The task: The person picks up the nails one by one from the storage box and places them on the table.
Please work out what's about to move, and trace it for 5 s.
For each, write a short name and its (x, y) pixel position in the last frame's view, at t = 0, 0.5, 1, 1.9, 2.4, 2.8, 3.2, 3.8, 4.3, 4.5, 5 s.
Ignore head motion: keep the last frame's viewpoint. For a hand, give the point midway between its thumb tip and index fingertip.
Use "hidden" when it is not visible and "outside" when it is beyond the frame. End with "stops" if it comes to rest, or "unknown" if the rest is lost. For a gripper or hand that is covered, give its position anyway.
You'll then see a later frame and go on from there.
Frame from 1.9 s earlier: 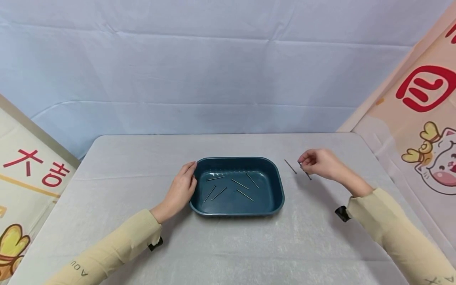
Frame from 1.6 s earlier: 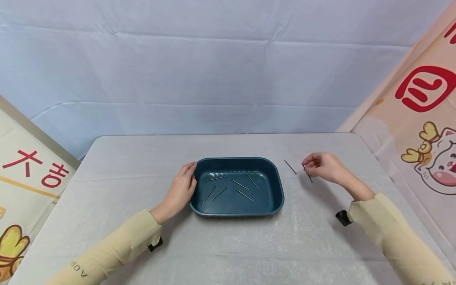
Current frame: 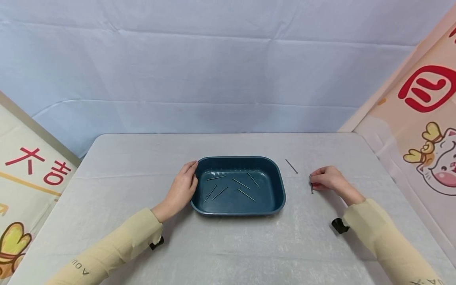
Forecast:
right hand: (315, 179) (315, 181) (314, 177) (303, 169) (297, 168) (291, 168) (287, 167) (276, 166) (268, 164) (265, 164) (258, 164)

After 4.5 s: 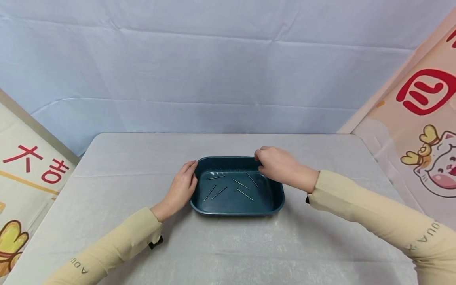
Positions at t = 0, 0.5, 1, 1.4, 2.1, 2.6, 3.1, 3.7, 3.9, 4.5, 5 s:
right hand: (264, 164) (257, 164) (247, 165) (241, 166) (228, 168) (222, 171) (220, 174) (218, 176) stops

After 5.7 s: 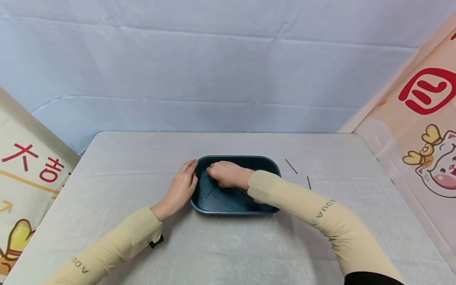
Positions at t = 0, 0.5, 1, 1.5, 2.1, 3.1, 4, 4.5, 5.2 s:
dark metal nail: hidden hidden hidden hidden (227, 179) (238, 178) (254, 175) (262, 174) (270, 172)
right hand: (219, 178) (219, 178) (224, 179) (229, 179) (234, 178) (247, 179) (262, 177) (269, 175) (279, 173)

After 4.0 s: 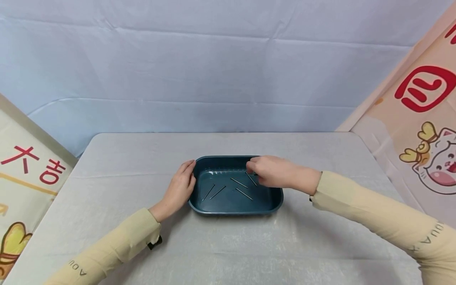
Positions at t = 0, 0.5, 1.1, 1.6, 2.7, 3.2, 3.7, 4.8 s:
dark metal nail: (252, 174) (259, 173) (266, 171) (274, 168) (295, 162) (305, 160) (310, 162) (314, 169)
right hand: (260, 175) (267, 174) (277, 171) (286, 170) (307, 165) (315, 163) (319, 164) (320, 169)

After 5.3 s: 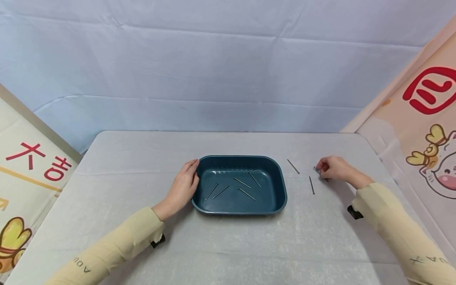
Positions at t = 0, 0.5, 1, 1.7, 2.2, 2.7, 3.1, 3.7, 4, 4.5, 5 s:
right hand: (324, 172) (322, 170) (312, 167) (298, 165) (291, 165) (283, 166) (275, 165) (263, 165) (258, 165) (250, 166) (243, 169)

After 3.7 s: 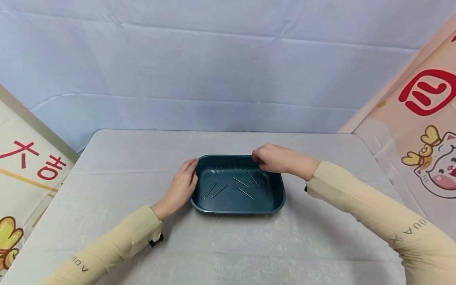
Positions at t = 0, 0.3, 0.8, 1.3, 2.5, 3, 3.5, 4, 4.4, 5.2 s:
right hand: (262, 164) (257, 164) (249, 166) (242, 169) (242, 177) (242, 178) (241, 180) (238, 175) (242, 176) (253, 175)

